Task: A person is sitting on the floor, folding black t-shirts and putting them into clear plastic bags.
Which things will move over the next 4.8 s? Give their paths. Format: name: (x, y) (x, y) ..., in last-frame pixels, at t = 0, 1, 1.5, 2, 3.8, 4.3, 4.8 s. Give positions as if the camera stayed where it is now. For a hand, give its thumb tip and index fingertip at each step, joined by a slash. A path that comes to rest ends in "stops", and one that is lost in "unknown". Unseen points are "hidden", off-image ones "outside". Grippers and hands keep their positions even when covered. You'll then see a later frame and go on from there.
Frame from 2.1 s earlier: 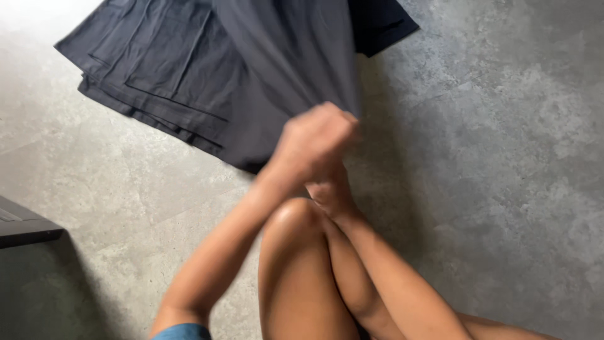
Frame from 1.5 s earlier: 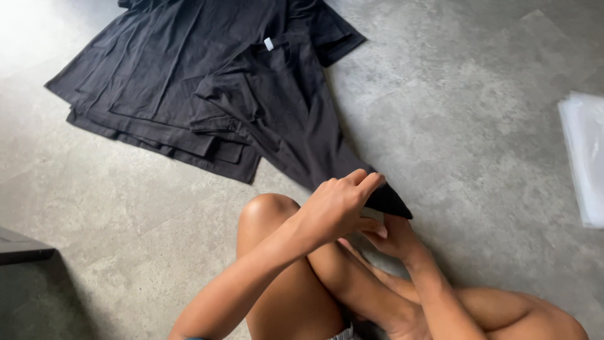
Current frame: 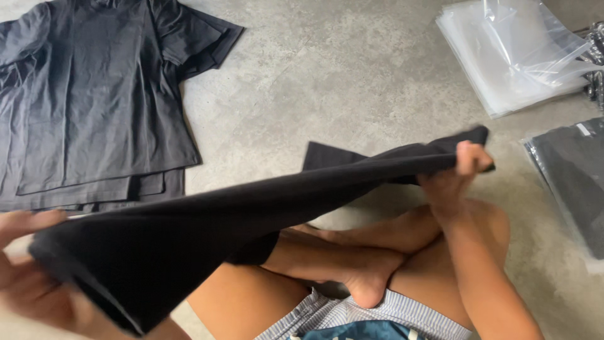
black t-shirt: (264, 208) (382, 237) (379, 232) (317, 82) outside (337, 87) (341, 105)
left hand: (98, 219)/(73, 217) (162, 303)/(173, 306) (171, 234)/(163, 239) (207, 84)/(189, 78) outside/(104, 9) (253, 162)/(259, 159) (253, 182)/(256, 180)

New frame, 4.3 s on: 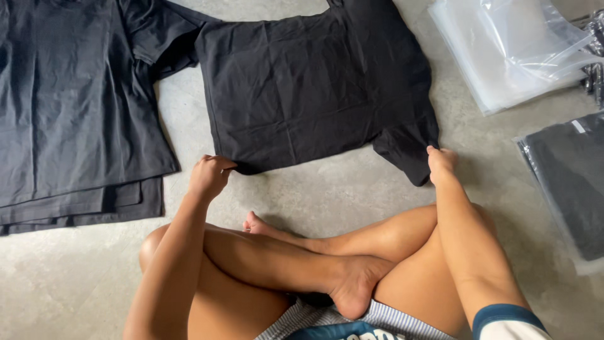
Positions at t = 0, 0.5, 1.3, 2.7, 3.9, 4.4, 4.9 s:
black t-shirt: (316, 85) (321, 103) (314, 105) (308, 116) stops
left hand: (229, 168)/(235, 165) (231, 188)/(234, 185) (251, 192)/(234, 164) (269, 159)/(255, 135) (245, 102)/(229, 85) (232, 86)/(213, 69) (232, 77)/(216, 56)
right hand: (428, 139)/(440, 145) (440, 160)/(447, 169) (425, 167)/(443, 152) (324, 138)/(320, 120) (267, 137)/(264, 117) (366, 85)/(367, 66) unknown

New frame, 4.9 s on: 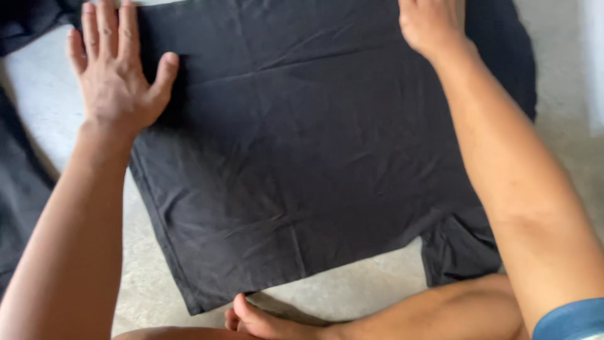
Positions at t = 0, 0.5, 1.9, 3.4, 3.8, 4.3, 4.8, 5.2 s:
black t-shirt: (316, 132) (316, 132) (334, 122) (341, 182) (321, 123) (318, 109) (325, 114) (331, 119)
left hand: (174, 57)/(127, 1) (176, 81)/(121, 34) (252, 276)/(211, 246) (177, 328)/(188, 313) (123, 234)/(135, 223) (167, 247)/(139, 246) (172, 239)/(158, 244) (176, 249)/(164, 252)

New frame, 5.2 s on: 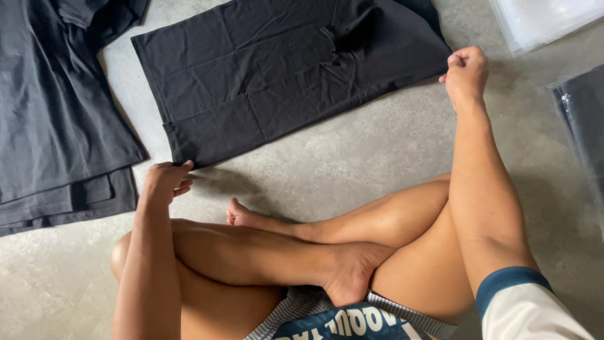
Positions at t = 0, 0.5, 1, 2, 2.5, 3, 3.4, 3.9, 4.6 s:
black t-shirt: (288, 66) (290, 71) (302, 79) (302, 89) (302, 89) (302, 89) (302, 89) (303, 96) (305, 95)
left hand: (192, 163)/(185, 169) (186, 163)/(184, 171) (193, 171)/(190, 184) (243, 157)/(213, 129) (233, 172)/(191, 144) (244, 172)/(193, 153) (258, 157)/(222, 137) (354, 93)/(336, 99) (363, 118)/(375, 115)
right hand: (455, 58)/(451, 59) (444, 71)/(451, 67) (452, 85)/(458, 85) (345, 124)/(340, 97) (424, 103)/(434, 75) (392, 112)/(401, 81) (382, 110)/(394, 80) (397, 50)/(412, 26) (463, 95)/(443, 99)

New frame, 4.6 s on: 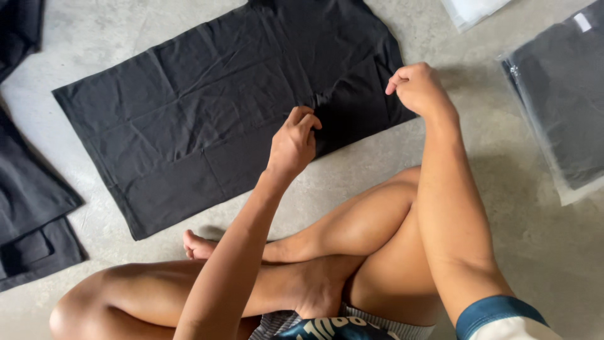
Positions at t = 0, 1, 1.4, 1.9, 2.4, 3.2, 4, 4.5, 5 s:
black t-shirt: (241, 109) (243, 111) (243, 111) (243, 111) (243, 111) (243, 111) (244, 126) (245, 135) (248, 148)
left hand: (304, 129)/(316, 125) (327, 121)/(324, 95) (284, 160)/(270, 124) (167, 182)/(128, 183) (167, 180)/(126, 185) (132, 177)/(80, 169) unknown
right hand: (407, 87)/(387, 94) (356, 61)/(361, 47) (305, 120)/(307, 83) (303, 123)/(304, 88) (340, 107)/(348, 75) (360, 56)/(373, 25) unknown

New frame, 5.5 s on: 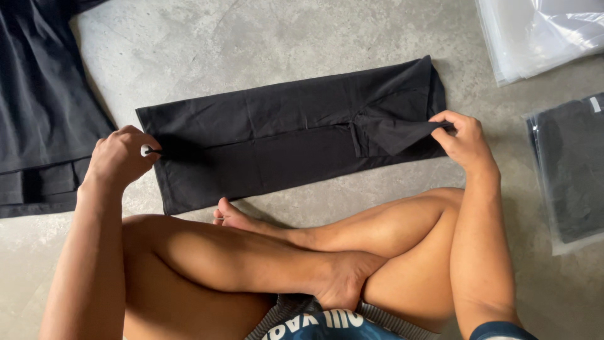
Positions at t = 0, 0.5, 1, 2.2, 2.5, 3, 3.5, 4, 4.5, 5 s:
black t-shirt: (297, 132) (299, 132) (298, 133) (301, 133) (308, 129) (314, 128) (319, 125) (304, 128) (307, 121) (307, 121)
left hand: (155, 155)/(160, 148) (255, 162)/(245, 145) (391, 132)/(390, 109) (358, 97)/(355, 94) (300, 83)/(297, 75) (306, 90)/(305, 73) (178, 95)/(180, 80) (142, 110)/(138, 108) (219, 120)/(196, 89) (289, 119)/(286, 90)
right hand: (438, 131)/(430, 128) (424, 138)/(422, 131) (413, 102)/(433, 116) (424, 71)/(436, 67) (415, 56)/(420, 69) (426, 54)/(432, 53) (393, 65)/(402, 49) (399, 60)/(403, 64) (361, 79)/(372, 52) (318, 95)/(319, 68)

